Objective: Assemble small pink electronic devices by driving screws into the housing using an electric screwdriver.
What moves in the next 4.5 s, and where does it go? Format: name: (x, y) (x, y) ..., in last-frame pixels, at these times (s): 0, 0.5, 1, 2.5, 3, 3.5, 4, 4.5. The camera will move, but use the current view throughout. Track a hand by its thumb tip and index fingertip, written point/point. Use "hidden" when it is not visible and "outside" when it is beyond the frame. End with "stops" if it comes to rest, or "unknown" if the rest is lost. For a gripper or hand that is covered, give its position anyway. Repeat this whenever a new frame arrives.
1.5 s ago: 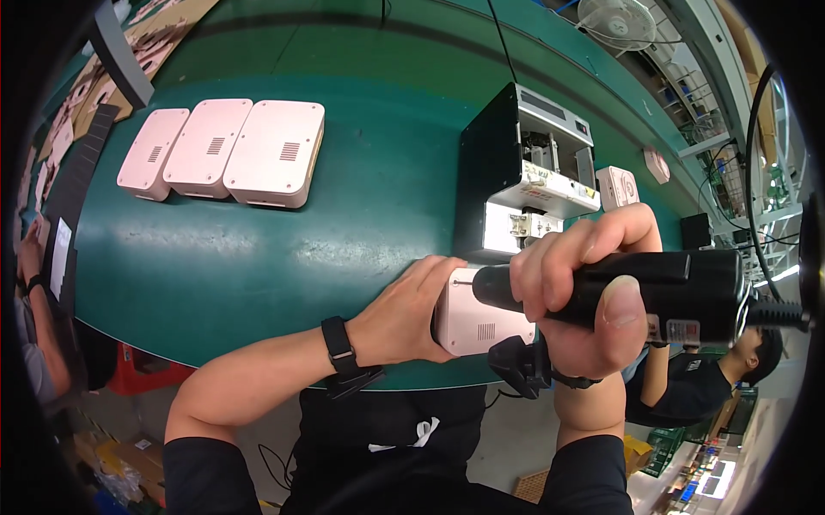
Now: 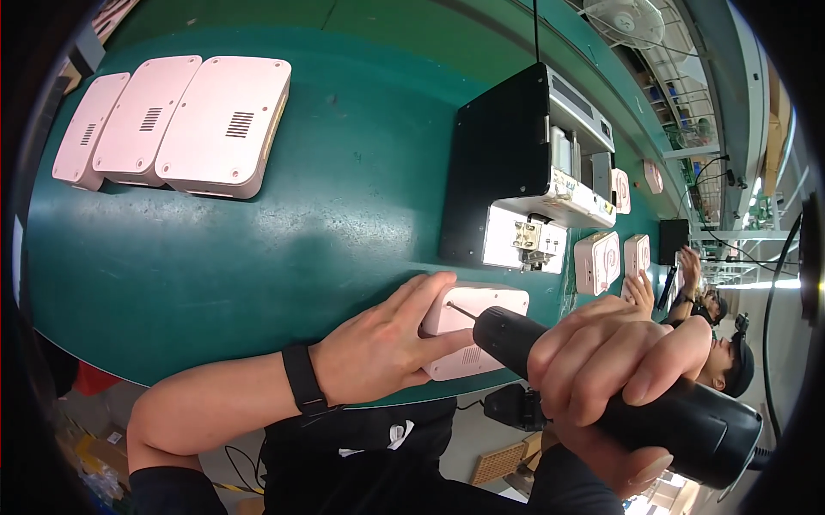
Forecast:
black electric screwdriver: (606, 390) (701, 382) (686, 287) (647, 392) (684, 292) (656, 417) (637, 424) (679, 395)
left hand: (425, 375)/(468, 340) (421, 364)/(476, 322) (420, 349)/(465, 289) (417, 346)/(466, 288) (421, 349)/(468, 289) (419, 344)/(470, 286) (424, 346)/(475, 293) (422, 346)/(474, 294)
right hand: (642, 492)/(665, 366) (724, 403)/(706, 330) (705, 257)/(691, 240) (652, 401)/(642, 353) (714, 265)/(694, 243) (686, 439)/(665, 378) (652, 458)/(637, 383) (705, 404)/(685, 350)

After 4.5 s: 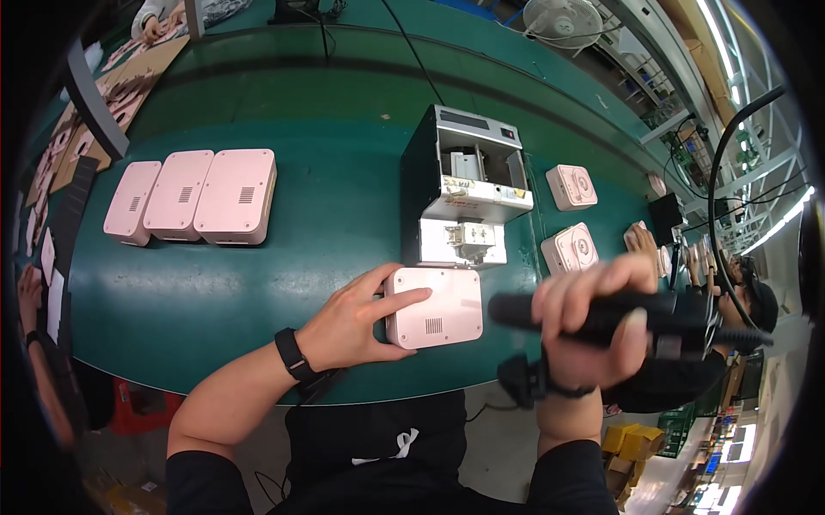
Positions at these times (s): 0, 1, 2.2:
black electric screwdriver: (603, 318) (587, 242) (483, 384)
right hand: (633, 315)/(600, 278) (622, 209)/(586, 203) (509, 476)/(504, 357)

